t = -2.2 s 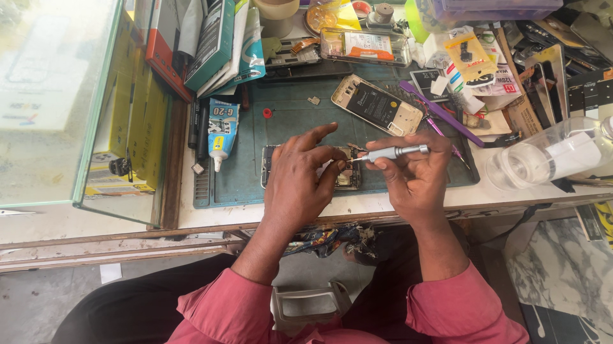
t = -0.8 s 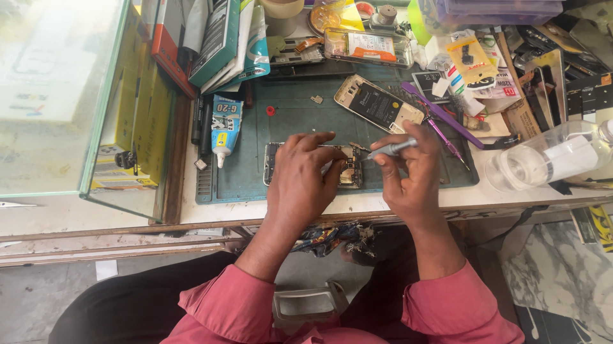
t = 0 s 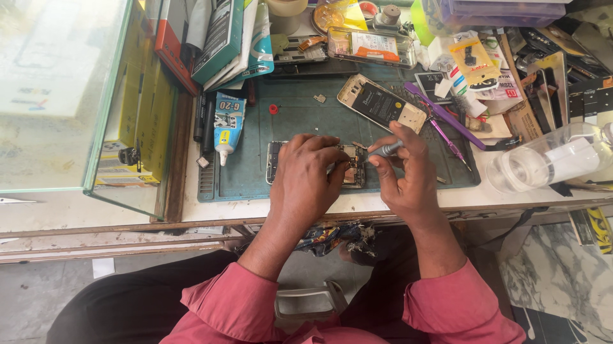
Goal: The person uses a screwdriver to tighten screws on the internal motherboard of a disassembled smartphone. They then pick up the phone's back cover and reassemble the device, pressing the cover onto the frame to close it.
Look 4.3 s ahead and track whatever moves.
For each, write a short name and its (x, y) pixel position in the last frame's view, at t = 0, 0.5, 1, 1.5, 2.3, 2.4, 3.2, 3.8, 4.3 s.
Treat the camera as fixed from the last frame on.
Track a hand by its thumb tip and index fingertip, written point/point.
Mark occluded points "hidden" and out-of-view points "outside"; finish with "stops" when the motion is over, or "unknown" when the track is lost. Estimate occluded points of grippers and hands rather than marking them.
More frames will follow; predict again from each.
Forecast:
silver precision screwdriver: (385, 150) (375, 146) (376, 137) (381, 146) (404, 138) (403, 141) (393, 148) (391, 150) (412, 139)
left hand: (344, 166)/(344, 161) (343, 167)/(345, 161) (344, 165)/(344, 162) (345, 167)/(345, 160) (349, 167)/(352, 160) (348, 166)/(353, 159) (346, 166)/(352, 160) (349, 168)/(353, 161) (358, 175)/(354, 159)
right hand: (371, 157)/(395, 122) (362, 155)/(373, 113) (371, 155)/(377, 113) (364, 155)/(384, 117) (392, 143)/(441, 105) (390, 148)/(436, 106) (378, 156)/(414, 123) (376, 158)/(412, 128) (399, 143)/(443, 111)

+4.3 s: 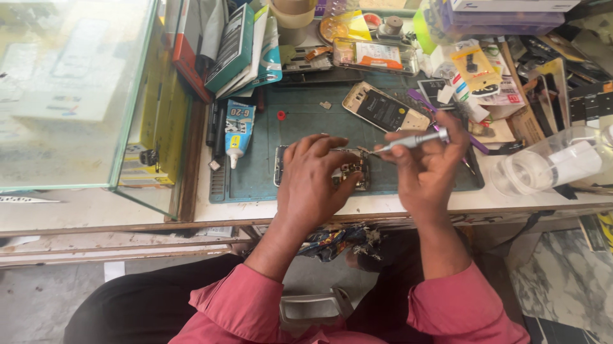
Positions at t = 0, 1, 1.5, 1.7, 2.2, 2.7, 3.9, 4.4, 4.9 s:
silver precision screwdriver: (410, 141) (384, 131) (388, 128) (395, 127) (388, 132) (380, 132) (424, 122) (454, 108) (448, 108)
left hand: (358, 177)/(354, 162) (366, 190)/(358, 165) (369, 188)/(359, 166) (368, 188)/(361, 166) (369, 190)/(360, 167) (369, 188)/(360, 167) (368, 189)/(360, 168) (368, 186)/(364, 154) (369, 186)/(364, 153)
right hand: (397, 146)/(439, 114) (369, 139)/(391, 102) (381, 139)/(388, 107) (372, 131)/(392, 98) (374, 140)/(386, 109) (372, 143)/(377, 104) (406, 125)/(439, 94) (437, 110)/(474, 82) (427, 111)/(459, 93)

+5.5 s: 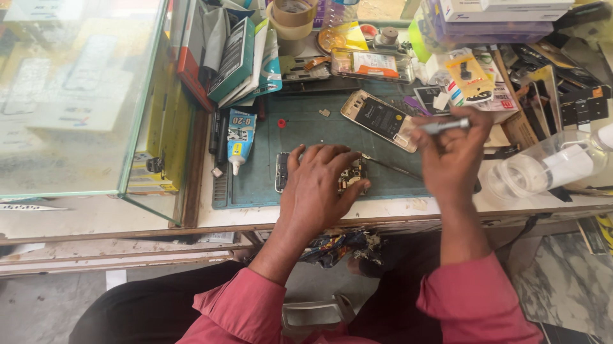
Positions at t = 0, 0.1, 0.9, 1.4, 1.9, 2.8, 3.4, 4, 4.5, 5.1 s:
silver precision screwdriver: (437, 127) (415, 145) (389, 164) (392, 161) (393, 163) (391, 164) (399, 165) (391, 174) (384, 170) (382, 170)
left hand: (366, 184)/(357, 156) (361, 179)/(353, 163) (350, 174)/(346, 171) (353, 177)/(350, 171) (352, 175)/(349, 174) (350, 177)/(350, 175) (352, 182)/(353, 165) (352, 182)/(355, 175) stops
right hand: (419, 130)/(453, 114) (399, 150)/(434, 129) (373, 171)/(404, 148) (378, 169)/(408, 145) (382, 168)/(412, 146) (377, 172)/(406, 146) (388, 170)/(418, 141) (379, 181)/(405, 151) (379, 183)/(386, 151) (367, 183)/(379, 146)

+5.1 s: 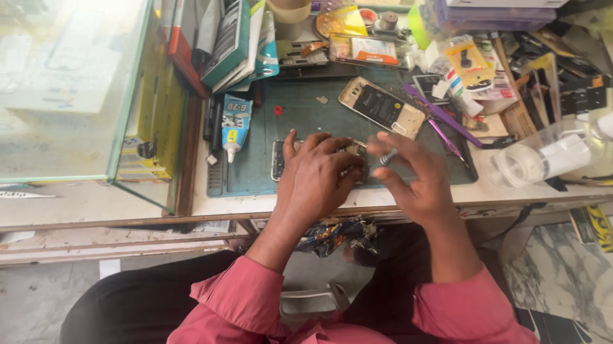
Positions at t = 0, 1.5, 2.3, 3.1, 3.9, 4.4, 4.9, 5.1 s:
silver precision screwdriver: (386, 159) (387, 166) (383, 168) (466, 110) (455, 106) (400, 150) stops
left hand: (355, 173)/(357, 168) (354, 173)/(359, 162) (355, 172)/(359, 159) (366, 183)/(360, 166) (366, 182)/(360, 162) (357, 166)/(350, 159) (355, 160)/(351, 155) (355, 160)/(351, 155)
right hand: (370, 171)/(383, 134) (379, 173)/(389, 139) (372, 175)/(384, 140) (443, 113)/(484, 86) (433, 108)/(470, 86) (382, 152)/(425, 127) stops

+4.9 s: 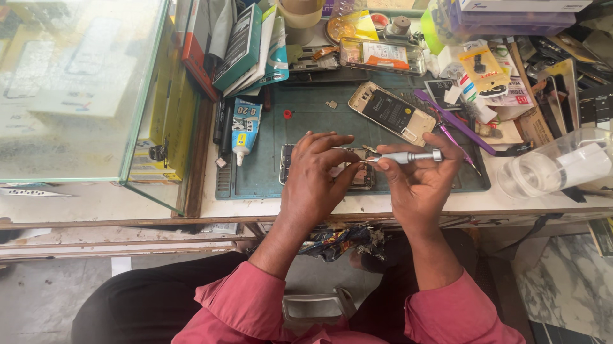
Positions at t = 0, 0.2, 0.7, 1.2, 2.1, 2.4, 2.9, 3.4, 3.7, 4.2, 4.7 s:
silver precision screwdriver: (402, 158) (403, 156) (403, 157) (408, 157) (415, 161) (414, 160) (409, 158) stops
left hand: (358, 166)/(354, 162) (359, 167)/(355, 162) (358, 166)/(355, 163) (360, 167)/(356, 164) (360, 170)/(364, 165) (364, 170)/(363, 167) (361, 170)/(360, 170) (361, 171)/(357, 169) (359, 169)/(357, 167) (364, 171)/(358, 165) (338, 153)/(348, 134)
right hand: (384, 161)/(424, 137) (385, 160)/(425, 136) (385, 162)/(424, 135) (393, 161)/(434, 134) (400, 163)/(443, 135) (398, 163)/(439, 135) (395, 161)/(433, 128) (392, 159)/(432, 126) (392, 163)/(434, 123) (393, 160)/(435, 122) (393, 160)/(437, 128)

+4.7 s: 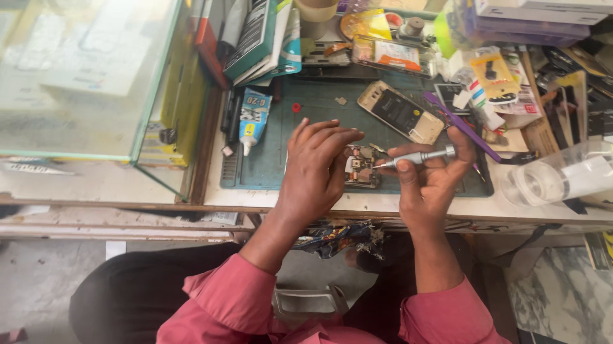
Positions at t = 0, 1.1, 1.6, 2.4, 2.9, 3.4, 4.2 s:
silver precision screwdriver: (415, 158) (376, 166) (376, 165) (372, 168) (367, 163) (356, 170) (357, 165)
left hand: (346, 152)/(359, 133) (317, 182)/(310, 152) (316, 182)/(309, 159) (315, 182)/(309, 163) stops
right hand: (402, 160)/(447, 131) (363, 174)/(392, 133) (360, 173)/(392, 132) (360, 176)/(388, 136) (350, 168)/(358, 133) (348, 175)/(353, 141) (351, 173)/(357, 139)

